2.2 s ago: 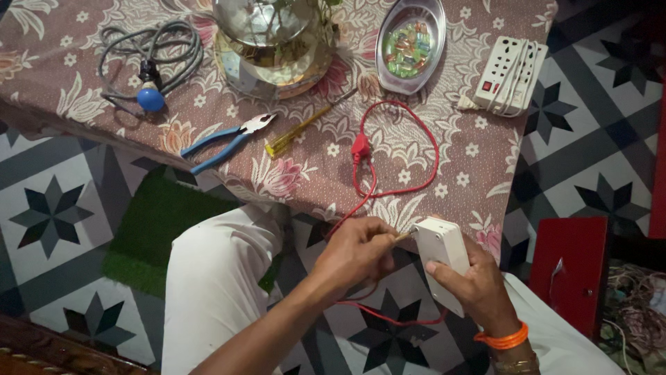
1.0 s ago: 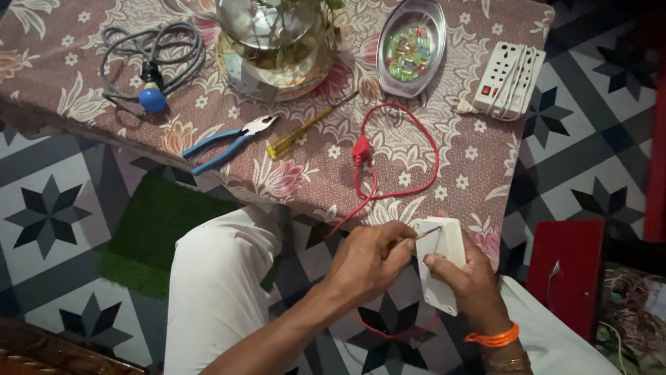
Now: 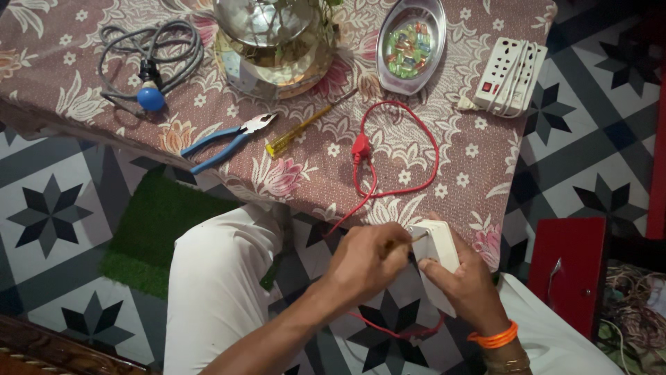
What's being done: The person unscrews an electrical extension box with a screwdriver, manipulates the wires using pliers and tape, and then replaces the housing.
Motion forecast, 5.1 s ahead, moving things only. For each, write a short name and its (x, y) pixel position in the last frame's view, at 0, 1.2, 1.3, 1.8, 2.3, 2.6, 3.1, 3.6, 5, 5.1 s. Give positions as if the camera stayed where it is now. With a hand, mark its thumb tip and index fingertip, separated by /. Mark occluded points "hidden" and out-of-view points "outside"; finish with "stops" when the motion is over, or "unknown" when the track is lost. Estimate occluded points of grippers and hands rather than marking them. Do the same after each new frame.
left hand: (404, 250)/(407, 240) (402, 249)/(412, 235) (404, 253)/(403, 237) (398, 246)/(408, 242) (406, 256)/(413, 237) (400, 255)/(411, 238) (403, 256)/(413, 244) (399, 252)/(405, 236) (414, 259)/(426, 237) (402, 261)/(405, 243)
right hand: (424, 262)/(430, 218) (424, 261)/(433, 217) (424, 262)/(432, 217) (422, 264)/(432, 216) (424, 263)/(435, 214) (422, 264)/(431, 214) (417, 263)/(430, 216) (412, 264)/(438, 214) (445, 260)/(430, 238) (449, 259)/(431, 237)

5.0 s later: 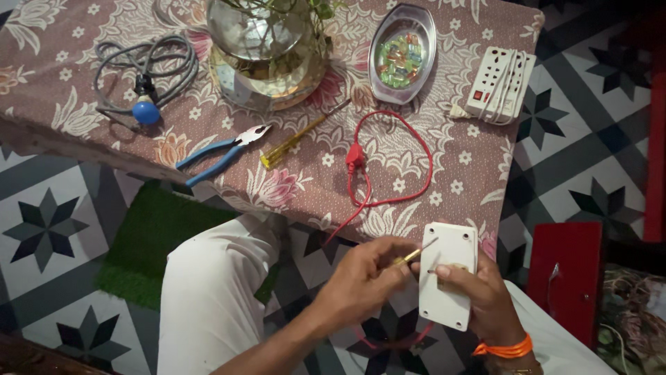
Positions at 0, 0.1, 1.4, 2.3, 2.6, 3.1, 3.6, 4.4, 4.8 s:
white extension box with red cord: (447, 275) (449, 276) (439, 274) (438, 269) (486, 279) (502, 353) (479, 369) (462, 356) (464, 360)
small yellowish tester screwdriver: (410, 257) (408, 255) (401, 246) (405, 240) (385, 290) outside outside outside outside
left hand: (412, 268)/(423, 245) (402, 270)/(404, 252) (383, 273)/(398, 250) (397, 253)/(405, 246) (384, 305)/(387, 285) outside outside outside outside
right hand: (445, 267)/(430, 246) (448, 267)/(430, 245) (427, 274)/(435, 237) (429, 267)/(425, 243) (501, 268)/(481, 238) (572, 366)/(499, 303) outside/(473, 316) (485, 361)/(458, 321) (465, 361)/(457, 330)

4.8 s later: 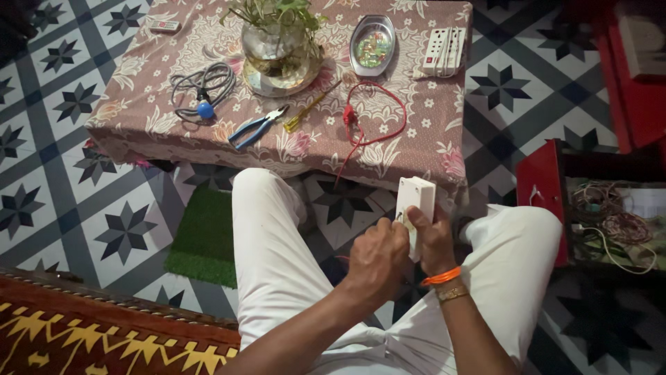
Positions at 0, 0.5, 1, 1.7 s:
left hand: (394, 258)/(394, 242) (390, 227)/(397, 221) (393, 239)/(393, 227) (390, 241)/(393, 230)

